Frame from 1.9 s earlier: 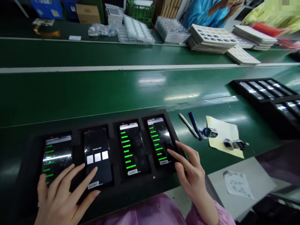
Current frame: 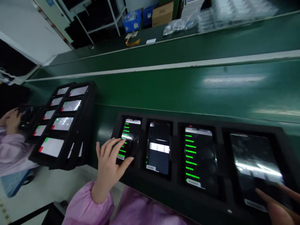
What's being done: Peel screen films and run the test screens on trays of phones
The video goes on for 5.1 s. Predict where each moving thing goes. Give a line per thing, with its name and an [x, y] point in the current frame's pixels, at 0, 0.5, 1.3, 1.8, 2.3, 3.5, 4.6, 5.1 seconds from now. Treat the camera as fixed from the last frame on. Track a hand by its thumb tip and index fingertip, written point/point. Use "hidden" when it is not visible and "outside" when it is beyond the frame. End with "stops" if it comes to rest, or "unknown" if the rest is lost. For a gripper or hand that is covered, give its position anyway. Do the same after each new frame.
left hand: [130, 155]/[126, 141] [141, 170]/[138, 152] [209, 200]/[199, 173] [151, 174]/[151, 161] unknown

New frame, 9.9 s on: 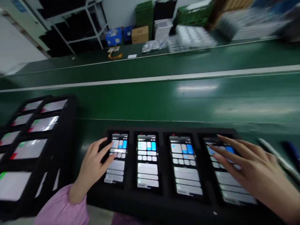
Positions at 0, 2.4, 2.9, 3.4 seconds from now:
black foam tray with four phones: [168, 166] [168, 166] [163, 120] [154, 90]
left hand: [112, 154]/[113, 143] [110, 153]/[113, 142] [104, 129]/[94, 120] [130, 132]/[125, 121]

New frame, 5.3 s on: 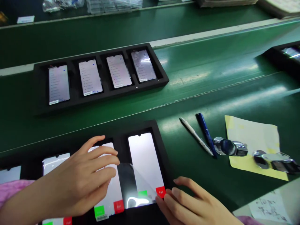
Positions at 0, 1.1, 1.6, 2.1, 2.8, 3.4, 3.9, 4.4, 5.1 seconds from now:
clear screen film with label: [140, 178] [137, 131] [133, 161] [134, 155] stops
clear screen film with label: [107, 184] [107, 184] [107, 184] [107, 184] [99, 150] [98, 145] [99, 155] [101, 172] [101, 172]
clear screen film with label: [56, 172] [56, 172] [56, 172] [56, 172] [56, 172] [56, 172] [56, 172] [56, 172] [43, 200]
left hand: [108, 175]/[115, 180] [76, 149]/[81, 142] [76, 147]/[78, 149] outside [41, 158]/[50, 151] [73, 198]/[94, 184] [39, 154]/[43, 149] outside outside
right hand: [173, 203]/[157, 202] [143, 125]/[140, 124] [140, 167]/[138, 173] outside [103, 145]/[105, 144] [102, 144]/[104, 143] [105, 155]/[108, 155] outside outside

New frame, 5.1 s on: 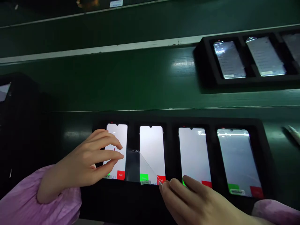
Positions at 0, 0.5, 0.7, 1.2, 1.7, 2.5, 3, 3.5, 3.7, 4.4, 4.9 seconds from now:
clear screen film with label: [143, 166] [150, 133] [156, 128] [154, 139] [150, 159] stops
clear screen film with label: [116, 150] [116, 150] [116, 150] [116, 150] [116, 150] [103, 163] [115, 126] [115, 128] [112, 136] [110, 151] [110, 158]
left hand: [114, 155]/[123, 161] [101, 132]/[103, 130] [104, 132]/[105, 128] [109, 130]/[108, 127] [106, 181]/[112, 182] [83, 150]/[88, 149] [78, 143]/[79, 137] [95, 157]/[108, 150] [95, 170]/[109, 161] [107, 196]/[117, 184] [90, 203]/[98, 195]
right hand: [170, 197]/[167, 197] [163, 127]/[164, 128] [168, 124]/[173, 123] [170, 138]/[173, 139] [161, 174]/[158, 170] [122, 201]/[128, 200] [117, 120]/[123, 121] [120, 126]/[125, 128] [118, 133]/[123, 135] [120, 151]/[125, 152] [159, 202]/[149, 195]

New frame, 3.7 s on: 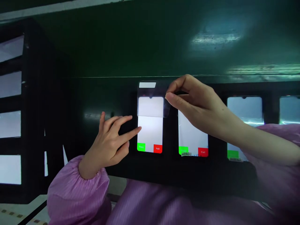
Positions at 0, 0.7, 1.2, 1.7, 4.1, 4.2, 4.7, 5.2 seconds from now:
clear screen film with label: [152, 100] [153, 115] [153, 123] stops
left hand: [126, 139]/[141, 130] [141, 163]/[152, 152] [125, 167]/[135, 160] [140, 104]/[140, 99] [165, 152]/[179, 142] [158, 145]/[170, 134] [175, 133]/[173, 113] [144, 140]/[142, 123]
right hand: [166, 94]/[170, 97] [169, 114]/[171, 116] [218, 167]/[202, 160] [223, 162]/[217, 159] outside outside [246, 137]/[271, 112] outside

